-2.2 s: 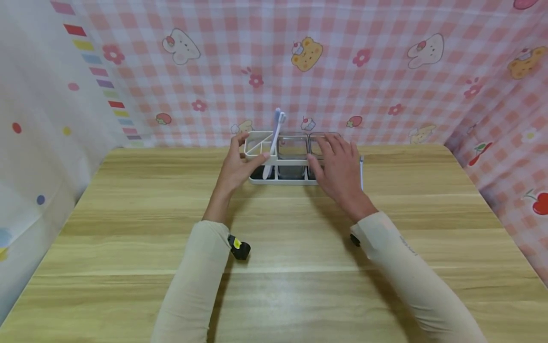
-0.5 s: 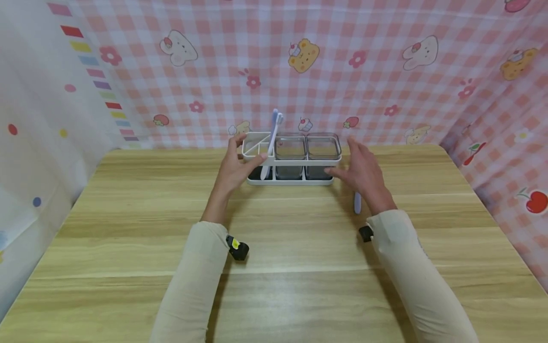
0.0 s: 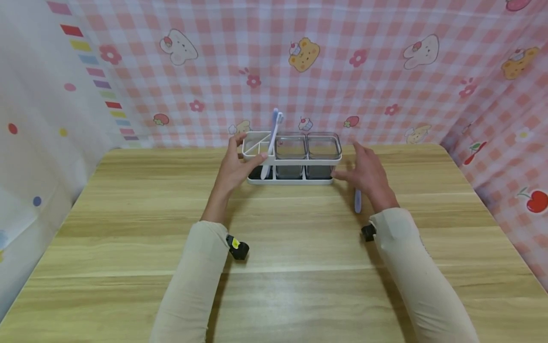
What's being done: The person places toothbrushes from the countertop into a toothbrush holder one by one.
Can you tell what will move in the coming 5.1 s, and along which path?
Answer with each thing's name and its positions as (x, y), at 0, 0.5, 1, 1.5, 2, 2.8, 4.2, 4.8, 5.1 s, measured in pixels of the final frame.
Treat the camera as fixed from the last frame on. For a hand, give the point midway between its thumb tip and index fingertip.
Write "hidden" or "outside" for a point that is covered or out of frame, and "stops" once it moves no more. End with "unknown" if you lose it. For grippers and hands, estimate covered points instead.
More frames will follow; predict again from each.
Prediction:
light blue toothbrush: (358, 193) (358, 193) (358, 193) (358, 186) (363, 184) (363, 182) (360, 159) (358, 149) (356, 143)
right hand: (339, 157) (344, 159) (349, 162) (352, 169) (356, 167) (359, 163) (360, 141) (359, 131) (357, 124)

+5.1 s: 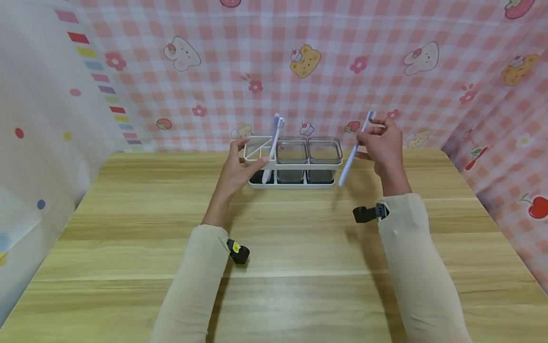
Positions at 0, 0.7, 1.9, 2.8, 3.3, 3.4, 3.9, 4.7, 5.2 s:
light blue toothbrush: (355, 150) (349, 135) (331, 117) (316, 115) (307, 117) (305, 118) (297, 120) (285, 126) (276, 138)
right hand: (358, 129) (355, 116) (341, 100) (325, 98) (316, 102) (315, 103) (308, 103) (291, 110) (281, 117)

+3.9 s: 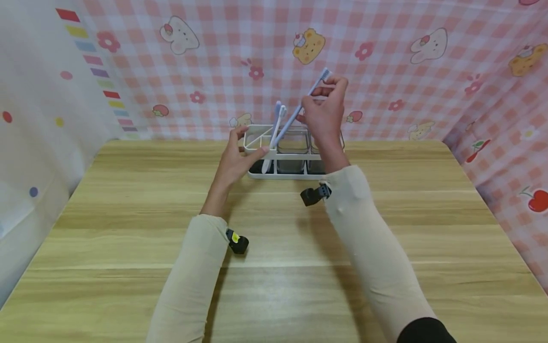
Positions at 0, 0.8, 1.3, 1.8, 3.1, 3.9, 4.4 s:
light blue toothbrush: (299, 110) (287, 116) (277, 127) (273, 133) (269, 143) stops
right hand: (311, 92) (294, 99) (282, 106) (277, 113) (273, 127) (266, 136) (268, 142)

